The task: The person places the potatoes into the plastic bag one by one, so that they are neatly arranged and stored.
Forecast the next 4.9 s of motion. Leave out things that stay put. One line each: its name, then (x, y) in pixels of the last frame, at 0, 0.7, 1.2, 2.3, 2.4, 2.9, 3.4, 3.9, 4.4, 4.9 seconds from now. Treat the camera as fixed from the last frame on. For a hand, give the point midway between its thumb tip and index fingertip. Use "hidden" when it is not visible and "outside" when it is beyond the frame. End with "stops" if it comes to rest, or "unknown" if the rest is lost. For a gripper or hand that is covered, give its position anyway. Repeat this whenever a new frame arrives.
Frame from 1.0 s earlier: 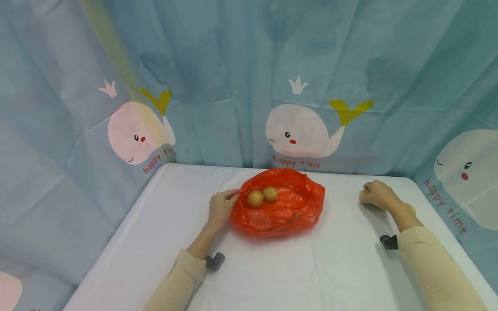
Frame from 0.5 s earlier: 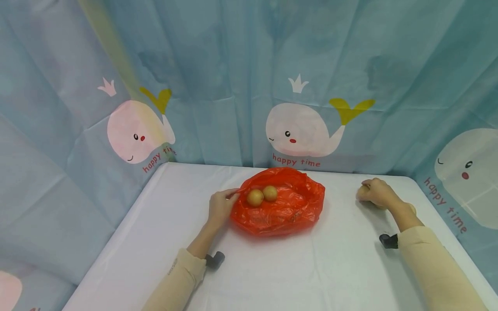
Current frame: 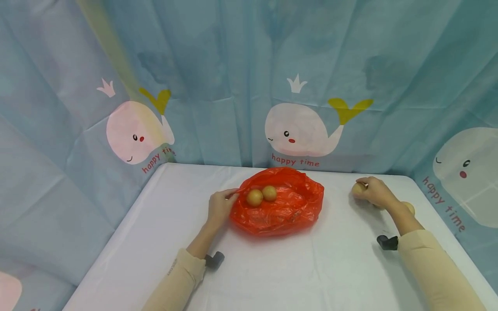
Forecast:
small yellow potato: (359, 190) (353, 188) (346, 186) (330, 179) (329, 180) (321, 176) (312, 175) (302, 177) (294, 182) (287, 186)
right hand: (353, 188) (346, 188) (338, 185) (323, 181) (322, 181) (314, 176) (304, 175) (294, 179) (286, 184) (278, 188)

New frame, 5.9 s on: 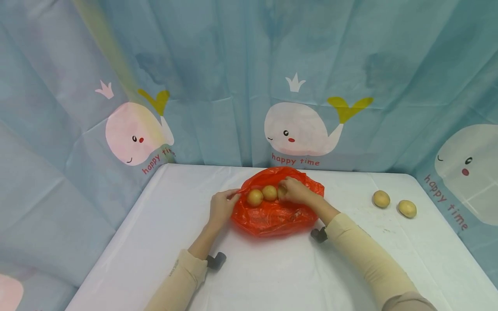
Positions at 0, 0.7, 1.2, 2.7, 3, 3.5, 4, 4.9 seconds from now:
right hand: (274, 194) (276, 194) (279, 191) (304, 177) (308, 175) (317, 174) (327, 174) (342, 175)

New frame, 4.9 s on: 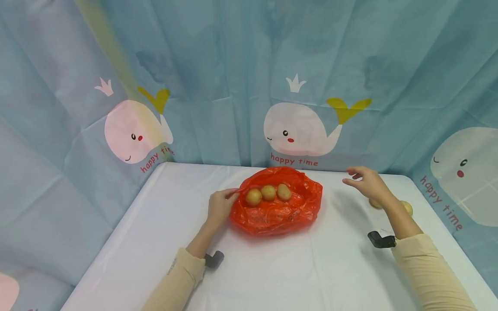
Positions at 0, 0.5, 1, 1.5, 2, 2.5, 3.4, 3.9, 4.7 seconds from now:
right hand: (340, 176) (350, 176) (360, 179) (367, 183) (372, 187) (376, 193) stops

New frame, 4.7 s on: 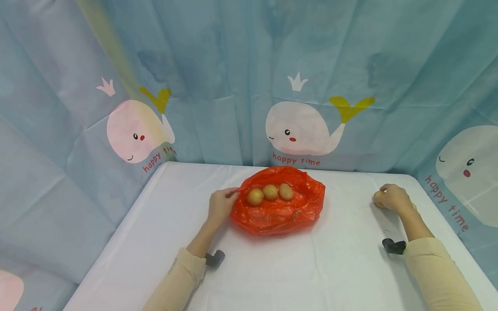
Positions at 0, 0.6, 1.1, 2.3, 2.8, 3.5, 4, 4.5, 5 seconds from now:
small yellow potato: (380, 199) (378, 196) (376, 193) (372, 190) (368, 187) (356, 182) (348, 183) (338, 182) (326, 183)
right hand: (379, 195) (377, 193) (374, 190) (368, 186) (362, 183) (350, 180) (341, 181) (331, 181) (320, 182)

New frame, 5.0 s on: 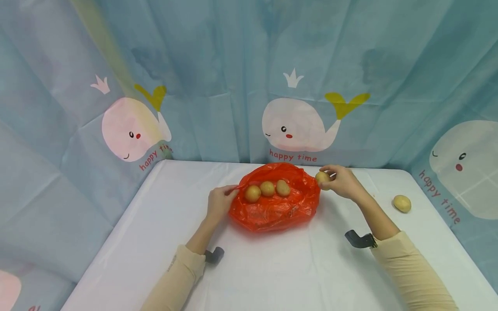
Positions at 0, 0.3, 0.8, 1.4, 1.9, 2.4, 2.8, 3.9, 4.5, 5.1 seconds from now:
small yellow potato: (322, 179) (316, 180) (306, 181) (294, 183) (281, 188) (270, 194) (262, 201) (258, 209) stops
right hand: (316, 178) (310, 180) (299, 181) (287, 184) (274, 189) (262, 195) (252, 203) (247, 210) stops

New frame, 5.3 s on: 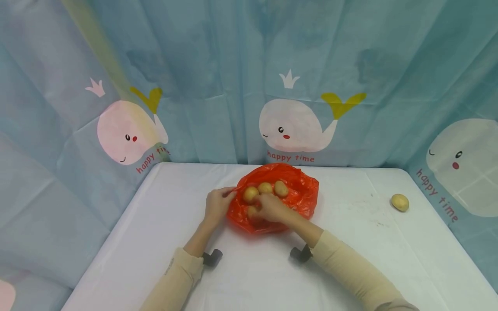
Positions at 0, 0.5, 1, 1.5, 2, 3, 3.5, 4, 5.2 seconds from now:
right hand: (245, 211) (257, 201) (269, 192) (282, 185) (298, 178) (329, 167) (345, 163) (358, 163) (386, 173)

